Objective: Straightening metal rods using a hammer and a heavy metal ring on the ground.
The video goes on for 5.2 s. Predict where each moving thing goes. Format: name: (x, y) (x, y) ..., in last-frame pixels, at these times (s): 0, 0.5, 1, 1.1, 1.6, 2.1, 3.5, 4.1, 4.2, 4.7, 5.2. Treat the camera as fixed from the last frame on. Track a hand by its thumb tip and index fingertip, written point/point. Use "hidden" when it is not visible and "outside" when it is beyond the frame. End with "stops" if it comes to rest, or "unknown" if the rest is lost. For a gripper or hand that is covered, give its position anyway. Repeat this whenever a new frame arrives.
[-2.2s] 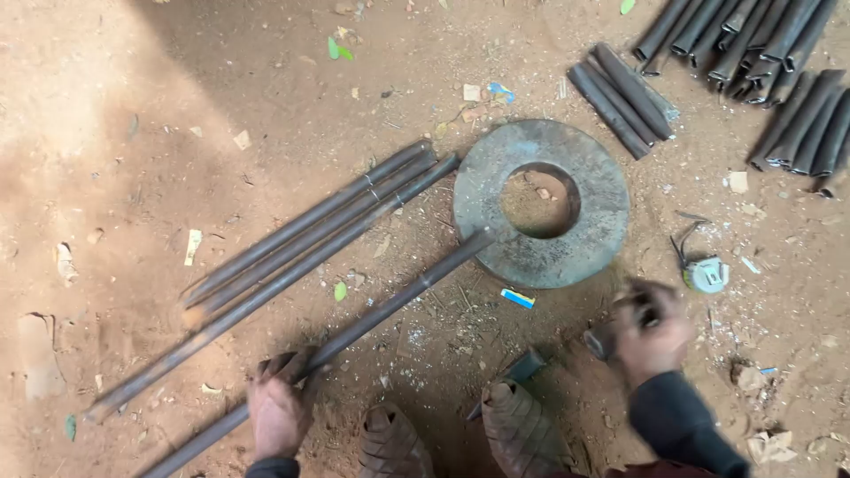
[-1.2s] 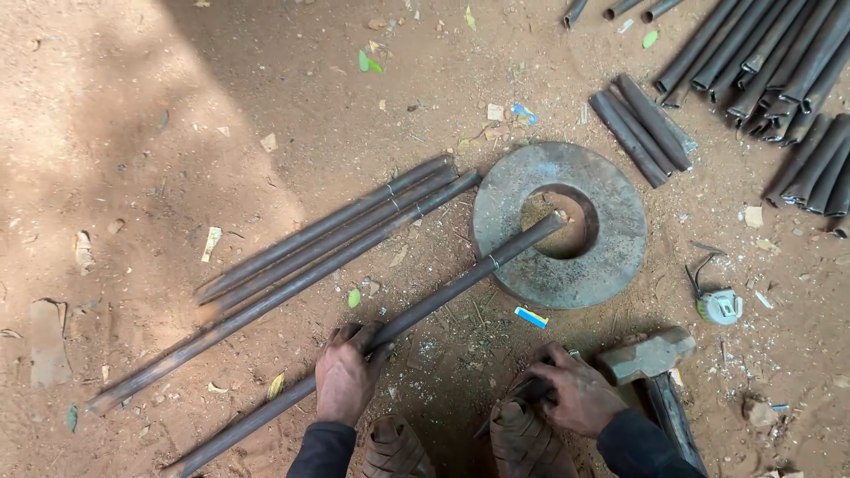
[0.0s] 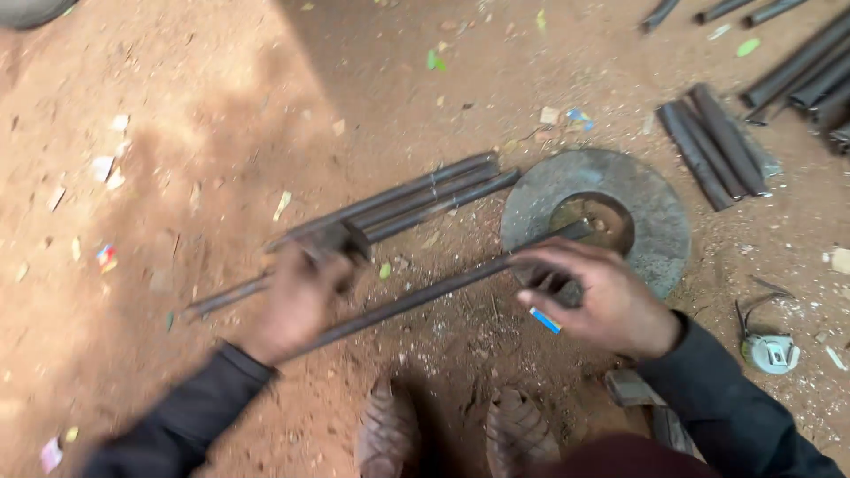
long rusty metal pipe: (392, 308) (392, 308) (392, 308) (392, 308) (402, 309) (393, 312) (388, 274) stops
sledgehammer with dark handle: (657, 412) (657, 412) (686, 436) (687, 447) (666, 395) (659, 381) (591, 277) (592, 281) (593, 281) (599, 285) (603, 276)
short steel chisel: (335, 244) (380, 25) (455, 138) (452, 163) (507, 255) (508, 258) (481, 203) (484, 204) (490, 199) (495, 195) (514, 202)
left hand: (345, 274)/(345, 261) (431, 29)/(401, 65) (502, 142)/(490, 153) (495, 165)/(486, 171) (513, 273)/(500, 269) (514, 273)/(506, 265) (498, 193)/(493, 191) (511, 198)/(508, 199) (521, 196)/(515, 200) (527, 196)/(520, 209) (543, 206)/(534, 219)
right hand: (520, 311)/(510, 266) (512, 297)/(504, 265) (681, 473)/(717, 467) outside (640, 427)/(637, 426) (629, 417)/(639, 411) (591, 338)/(624, 318) (591, 340)/(621, 323) (592, 339)/(622, 324) (592, 342)/(627, 327) (588, 328)/(612, 311)

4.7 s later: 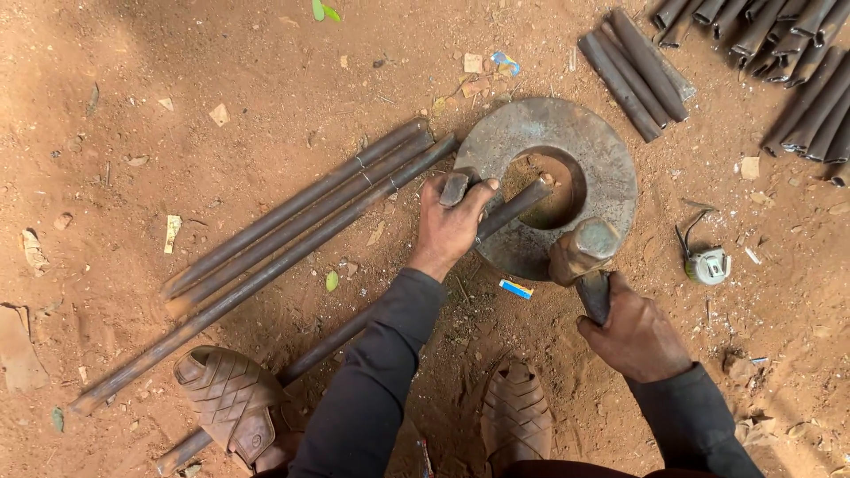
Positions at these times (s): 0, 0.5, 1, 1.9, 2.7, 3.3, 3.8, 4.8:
sledgehammer with dark handle: (588, 268) (606, 266) (844, 15) (661, 211) (684, 221) (771, 214) (719, 225) (590, 175)
short steel chisel: (456, 191) (482, 196) (502, 198) (438, 177) (469, 190) (480, 190) (496, 196) (485, 175)
left hand: (492, 183)/(485, 199) (513, 192)/(505, 210) (527, 193)/(512, 209) (455, 168)/(454, 166) (493, 191)/(488, 188) (508, 192)/(503, 194) (520, 201)/(515, 208) (510, 175)/(485, 164)
right hand: (583, 321)/(610, 294) (587, 317)/(601, 288) (674, 233)/(682, 213) (634, 298)/(641, 244) (649, 311)/(673, 289) (700, 307)/(733, 260) (667, 321)/(688, 256) (585, 261)/(607, 239)

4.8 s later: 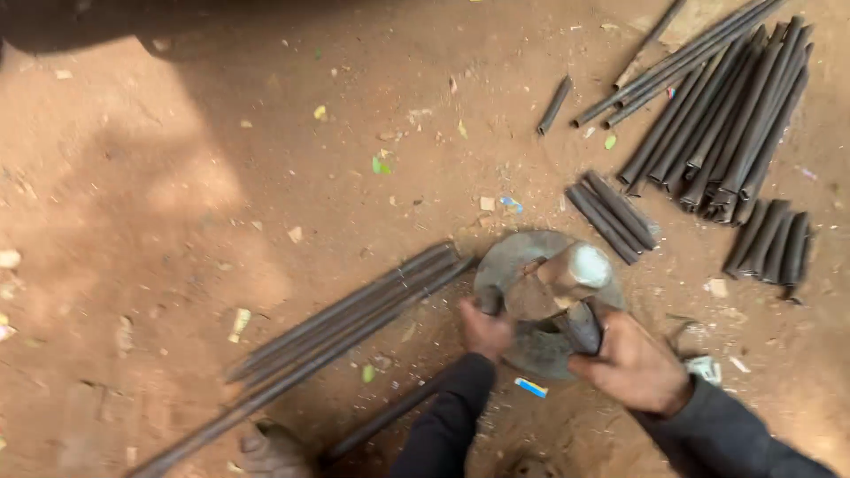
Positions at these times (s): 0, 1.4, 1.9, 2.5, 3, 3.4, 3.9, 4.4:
sledgehammer with dark handle: (567, 297) (574, 352) (579, 351) (584, 354) (578, 349) (576, 352) (577, 354) (577, 347)
short steel chisel: (490, 301) (458, 343) (457, 347) (462, 335) (451, 294) (459, 301) (460, 304) (474, 298)
left hand: (510, 302)/(490, 293) (474, 369)/(448, 363) (475, 373)/(453, 358) (487, 355)/(465, 340) (463, 280)/(454, 282) (470, 288)/(462, 291) (472, 290)/(464, 292) (499, 301)/(478, 292)
right hand: (572, 362)/(587, 346) (606, 399)/(604, 372) (612, 399)/(611, 379) (611, 406)/(612, 383) (606, 399)/(612, 379) (603, 401)/(611, 383) (606, 403)/(612, 384) (603, 400)/(605, 376)

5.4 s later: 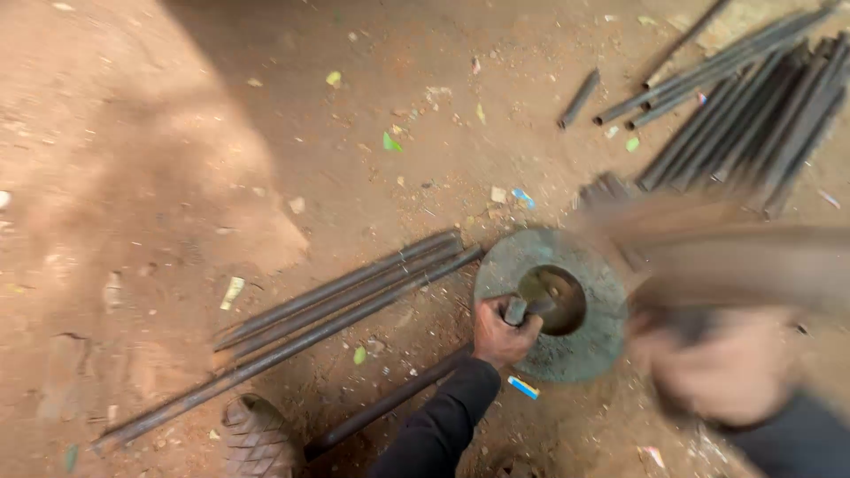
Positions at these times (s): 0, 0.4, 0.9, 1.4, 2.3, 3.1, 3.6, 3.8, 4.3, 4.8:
long rusty metal pipe: (382, 405) (382, 405) (374, 411) (380, 411) (380, 411) (380, 411) (360, 389) (317, 312) (318, 266) (318, 266)
long rusty metal pipe: (290, 348) (290, 348) (290, 348) (290, 348) (290, 348) (290, 348) (290, 348) (290, 348) (302, 348) (372, 346)
sledgehammer with dark handle: (711, 279) (632, 328) (646, 370) (651, 375) (681, 334) (603, 323) (601, 362) (597, 355) (587, 357) (595, 358)
short steel chisel: (515, 312) (480, 302) (480, 322) (472, 290) (505, 297) (464, 283) (371, 368) (351, 283) (364, 296) (392, 315)
left hand: (534, 315)/(525, 320) (505, 320)/(482, 315) (488, 340)/(470, 330) (498, 290)/(483, 295) (526, 302)/(520, 310) (492, 300)/(474, 298) (386, 398)/(367, 376) (340, 288)/(328, 285) (358, 311)/(355, 290) (400, 320)/(386, 315)
right hand: (650, 339)/(649, 304) (617, 391)/(619, 360) (630, 432)/(635, 404) (633, 440)/(633, 398) (651, 414)/(661, 376) (595, 381)/(610, 357) (608, 415)/(624, 391) (609, 411)/(618, 382) (600, 414)/(605, 396) (605, 416)/(617, 401)

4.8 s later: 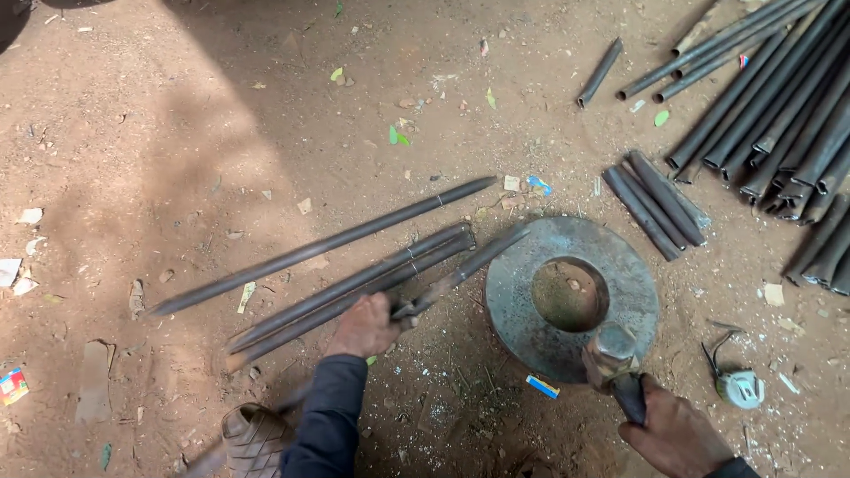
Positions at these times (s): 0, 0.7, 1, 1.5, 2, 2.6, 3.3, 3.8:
long rusty metal pipe: (361, 348) (405, 404) (404, 400) (404, 398) (408, 404) stops
short steel chisel: (401, 316) (448, 362) (448, 362) (451, 361) (458, 330) (477, 304) (481, 304) (507, 311)
left hand: (409, 320)/(396, 315) (460, 391)/(445, 356) (457, 384)/(448, 360) (465, 386)/(456, 358) (487, 357)/(466, 345) (492, 295)/(484, 288) (498, 296)/(489, 289) (534, 312)/(511, 300)

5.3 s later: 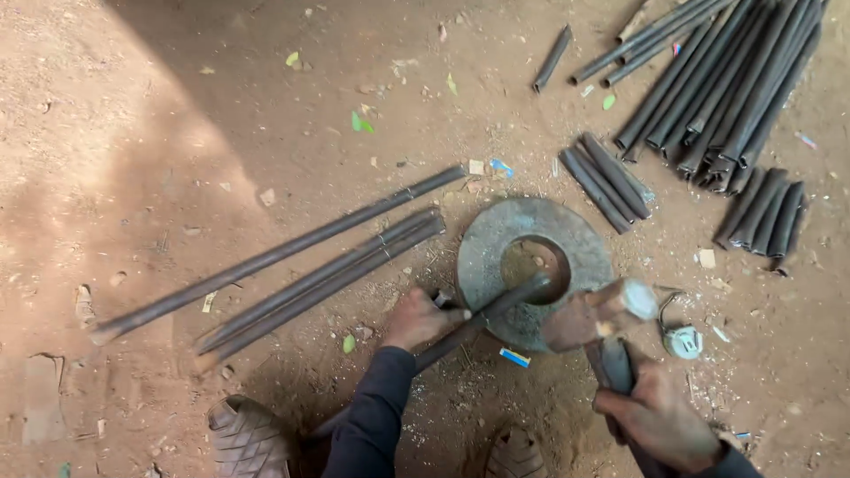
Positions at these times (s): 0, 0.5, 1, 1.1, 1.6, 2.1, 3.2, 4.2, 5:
long rusty metal pipe: (375, 390) (371, 390) (360, 391) (360, 391) (360, 391) (360, 391) (368, 397) (380, 403) (367, 410)
sledgehammer with dark handle: (604, 336) (596, 382) (601, 377) (604, 373) (738, 225) (571, 288) (576, 319) stops
short steel chisel: (442, 301) (455, 306) (438, 262) (439, 258) (490, 287) (439, 260) (434, 325) (437, 334) (427, 290)
left hand: (467, 312)/(446, 305) (475, 327)/(455, 315) (454, 254)/(438, 251) (456, 254)/(438, 249) (508, 286)/(501, 294) (464, 258)/(444, 260) (449, 351)/(424, 332) (448, 362)/(436, 345) (446, 278)/(438, 273)
right hand: (592, 391)/(597, 363) (594, 446)/(589, 411) (590, 443)/(584, 387) (593, 440)/(588, 385) (657, 332)/(660, 294) (574, 354)/(584, 305) (594, 376)/(594, 347) (600, 379)/(598, 350) (595, 382)/(597, 355)

